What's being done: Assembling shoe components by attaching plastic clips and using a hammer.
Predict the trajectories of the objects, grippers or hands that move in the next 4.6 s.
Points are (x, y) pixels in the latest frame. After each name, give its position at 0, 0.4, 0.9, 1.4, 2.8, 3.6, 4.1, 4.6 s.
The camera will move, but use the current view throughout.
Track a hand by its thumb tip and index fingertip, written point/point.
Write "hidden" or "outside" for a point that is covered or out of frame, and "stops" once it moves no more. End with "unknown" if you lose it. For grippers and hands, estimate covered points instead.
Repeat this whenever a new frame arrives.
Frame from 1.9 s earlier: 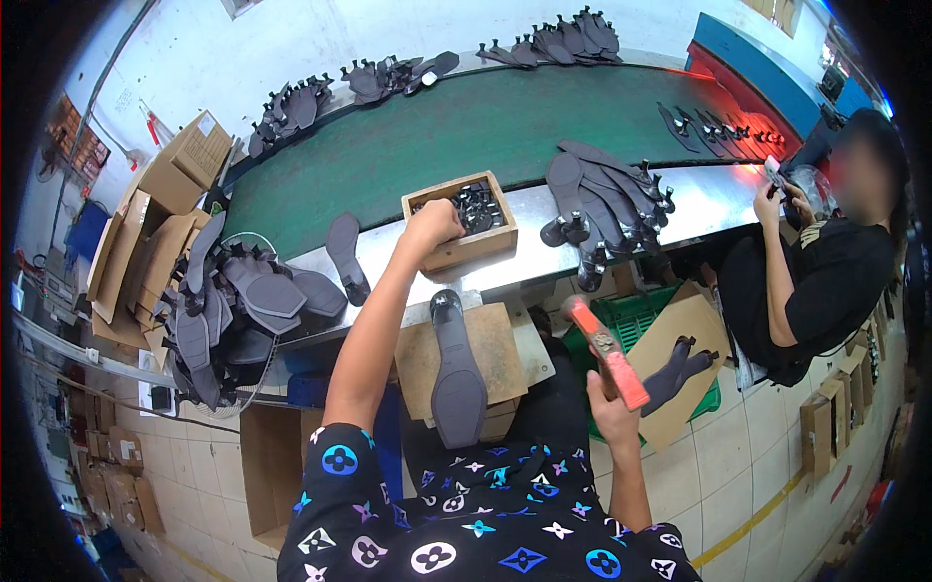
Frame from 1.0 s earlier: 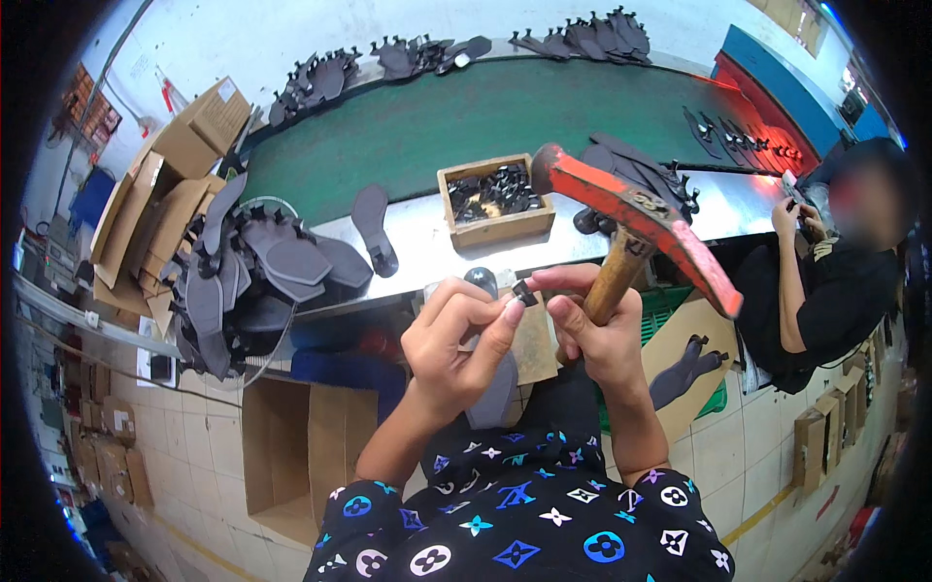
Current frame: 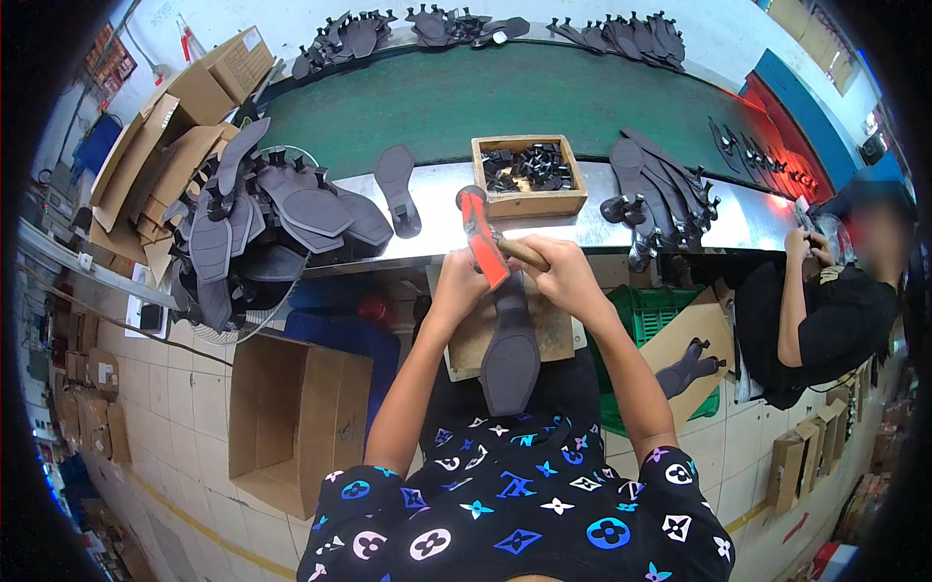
red-headed hammer with wooden handle: (492, 243) (495, 246) (574, 240) (570, 272) (508, 310) (508, 310) (503, 306) (667, 379)
dark heeled shoe sole: (510, 346) (511, 349) (510, 341) (512, 343) (519, 438) (645, 168) (659, 170) (659, 170)
dark heeled shoe sole: hidden hidden hidden hidden hidden hidden (448, 263) (514, 296)
small black plastic heel tip: (524, 249) (517, 254) (509, 260) (509, 260) (547, 386) hidden hidden hidden
left hand: (514, 269)/(505, 254) (511, 267)/(501, 251) (509, 276)/(508, 252) (507, 283)/(495, 241) (525, 396)/(532, 388) (494, 220)/(466, 166) (420, 234)/(374, 204) (507, 190)/(501, 174)
right hand: (525, 265)/(513, 246) (535, 266)/(524, 248) (588, 300)/(590, 262) (596, 325)/(598, 282) (578, 400)/(562, 365) (672, 160)/(667, 165) (534, 332)/(567, 277) (638, 390)/(642, 392)

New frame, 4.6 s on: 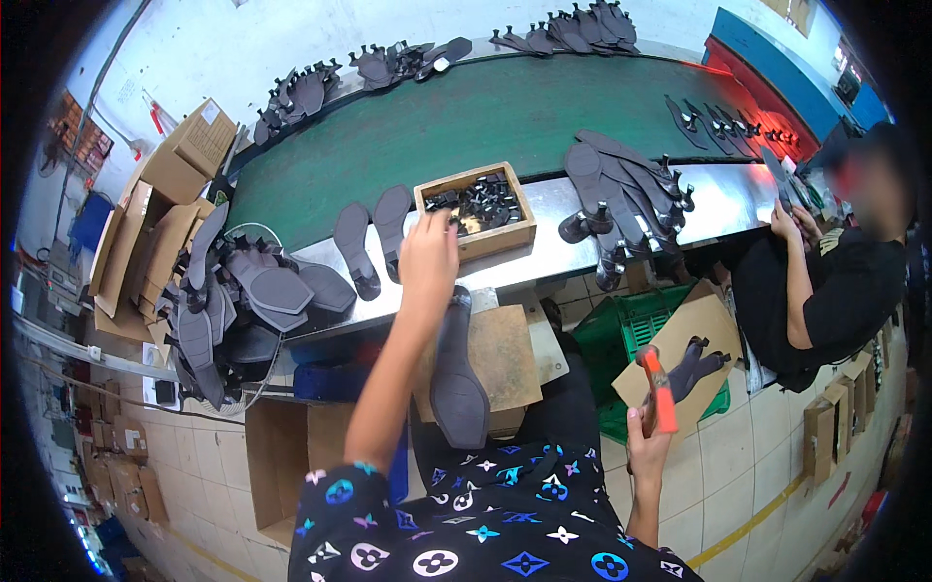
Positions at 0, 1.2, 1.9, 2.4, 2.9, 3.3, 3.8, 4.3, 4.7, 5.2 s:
red-headed hammer with wooden handle: (655, 396) (556, 329) (536, 256) (476, 254) (448, 298) (471, 258) (452, 303) (484, 329) (614, 360) (518, 324)
dark heeled shoe sole: (457, 375) (457, 375) (457, 375) (481, 393) (486, 396) stops
small black plastic heel tip: (453, 218) (477, 371) (489, 305) (460, 314) (462, 315) (463, 316) (462, 317) (461, 318) (460, 318) (468, 322)
left hand: (453, 235)/(445, 219) (466, 379)/(478, 372) (456, 304)/(444, 283) (465, 325)/(456, 309) (465, 328)/(458, 312) (468, 328)/(461, 311) (464, 326)/(456, 313) (461, 328)/(462, 310) (469, 342)/(428, 277) (466, 337)/(458, 306)
right hand: (627, 411)/(632, 410) (482, 398)/(486, 362) (490, 317)/(498, 301) (461, 309)/(468, 306) (462, 320)/(466, 303) (464, 309)/(471, 301) (464, 329)/(466, 313) (495, 378)/(495, 344) (529, 404)/(531, 359) (510, 365)/(510, 336)

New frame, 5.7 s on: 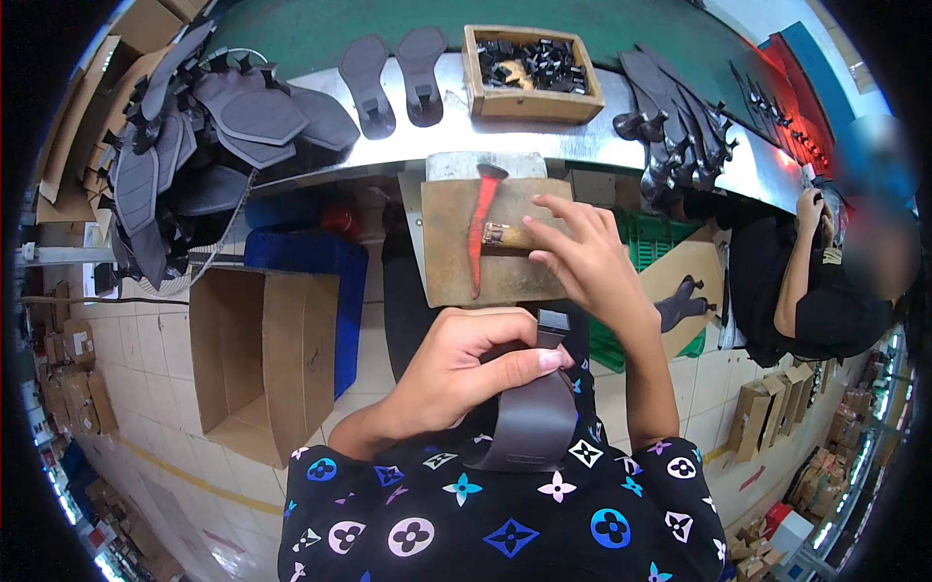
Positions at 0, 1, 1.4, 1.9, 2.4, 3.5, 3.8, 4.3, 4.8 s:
red-headed hammer with wooden handle: (498, 234) (600, 253) (600, 253) (518, 241) (628, 251) (672, 224) (665, 237) (648, 141) (563, 80)
dark heeled shoe sole: (532, 407) (542, 243) (698, 98) (710, 92) (710, 92) hidden hidden hidden hidden
dark heeled shoe sole: hidden hidden hidden (699, 74) (516, 237) (534, 238) (534, 238) (534, 238) (483, 231)
dark sole with white heel: hidden hidden (324, 82) (328, 101) (331, 121) stops
small black plastic heel tip: hidden hidden hidden hidden hidden hidden hidden (571, 198) (517, 136)
left hand: (548, 360)/(550, 363) (537, 251)/(542, 213) (416, 109)/(364, 48) (404, 114)/(375, 87) (455, 203)/(452, 171) (478, 71)/(470, 61) (475, 70)/(467, 68) (546, 207)/(562, 192) (485, 141)/(476, 127)
right hand: (542, 259)/(532, 219) (662, 190)/(662, 163) (716, 101)/(712, 103) (517, 255)/(552, 179) (578, 273)/(577, 262) (627, 217)/(621, 227) (626, 238)/(621, 248) (585, 198)/(574, 194) (530, 150)/(527, 146)

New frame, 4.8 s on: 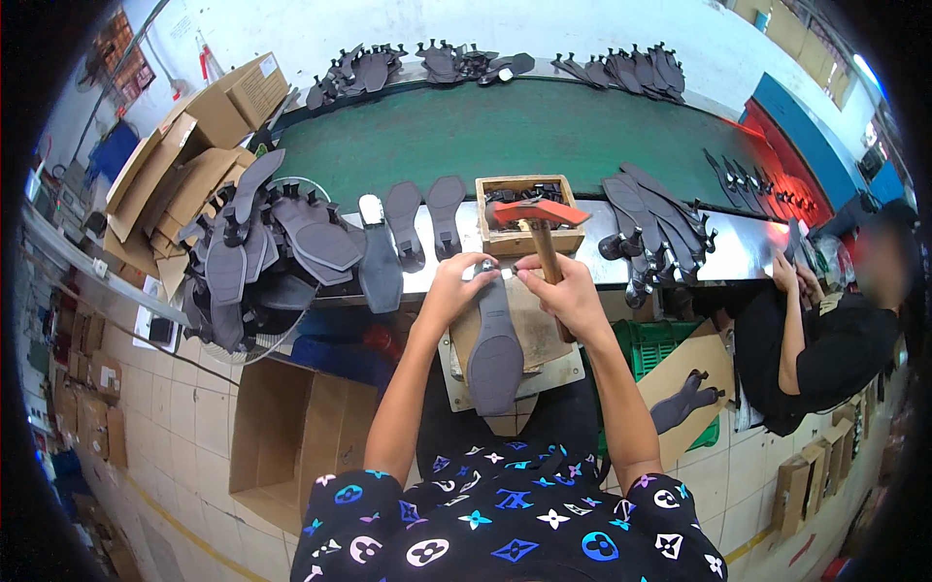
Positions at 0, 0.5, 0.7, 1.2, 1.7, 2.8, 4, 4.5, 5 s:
red-headed hammer with wooden handle: (540, 226) (507, 261) (500, 274) (546, 243) (529, 261) (545, 297) (504, 340) (513, 345) (513, 345)
dark heeled shoe sole: (494, 345) (514, 372) (515, 376) (514, 371) (514, 372) (516, 371) (518, 461) (500, 495) (682, 219)
small black plastic heel tip: (514, 271) (503, 289) (505, 290) (511, 290) (510, 290) hidden (528, 393) (556, 453) hidden
left hand: (495, 275)/(489, 264) (505, 304)/(502, 285) (504, 305)/(501, 285) (505, 300)/(507, 285) (507, 306)/(503, 291) (513, 304)/(512, 287) (527, 420)/(538, 430) (538, 460)/(556, 478) (403, 233)/(408, 222)
right hand: (523, 281)/(523, 278) (516, 292)/(513, 277) (519, 298)/(515, 282) (536, 295)/(538, 280) (519, 302)/(523, 288) (556, 338)/(560, 306) (536, 356)/(527, 326) (556, 464)/(547, 428) (691, 239)/(697, 238)

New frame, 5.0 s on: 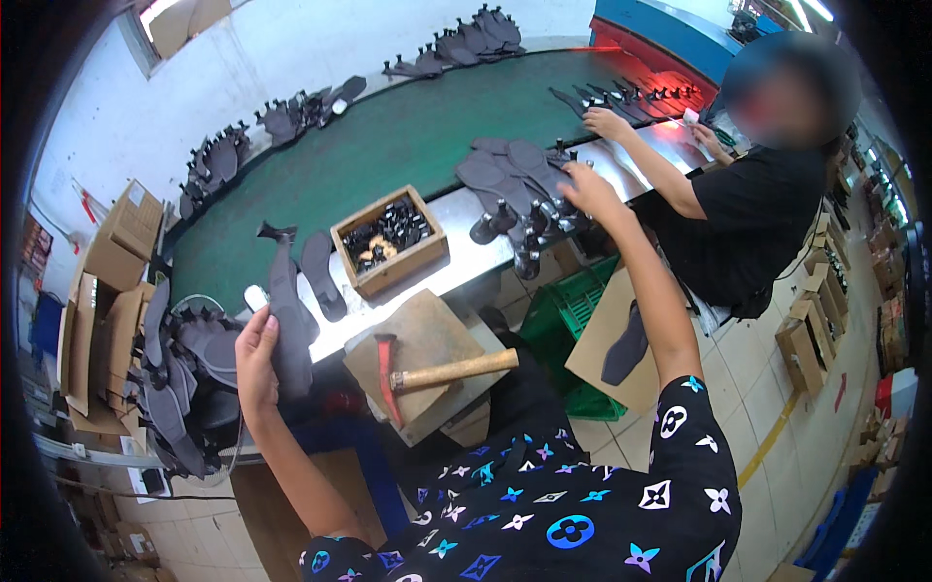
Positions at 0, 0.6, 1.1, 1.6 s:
red-headed hammer with wooden handle: (417, 378) (391, 379) (580, 368) (562, 338)
dark heeled shoe sole: (542, 167) (525, 159) stops
dark heeled shoe sole: hidden (253, 351) (408, 383) (408, 383)
left hand: (274, 323)/(279, 308) (286, 339)/(247, 327) (377, 315)/(352, 293) (368, 240)/(363, 240)
right hand: (560, 183)/(567, 178) (391, 354)/(380, 306) (569, 388)/(579, 395) (549, 361)/(552, 370)

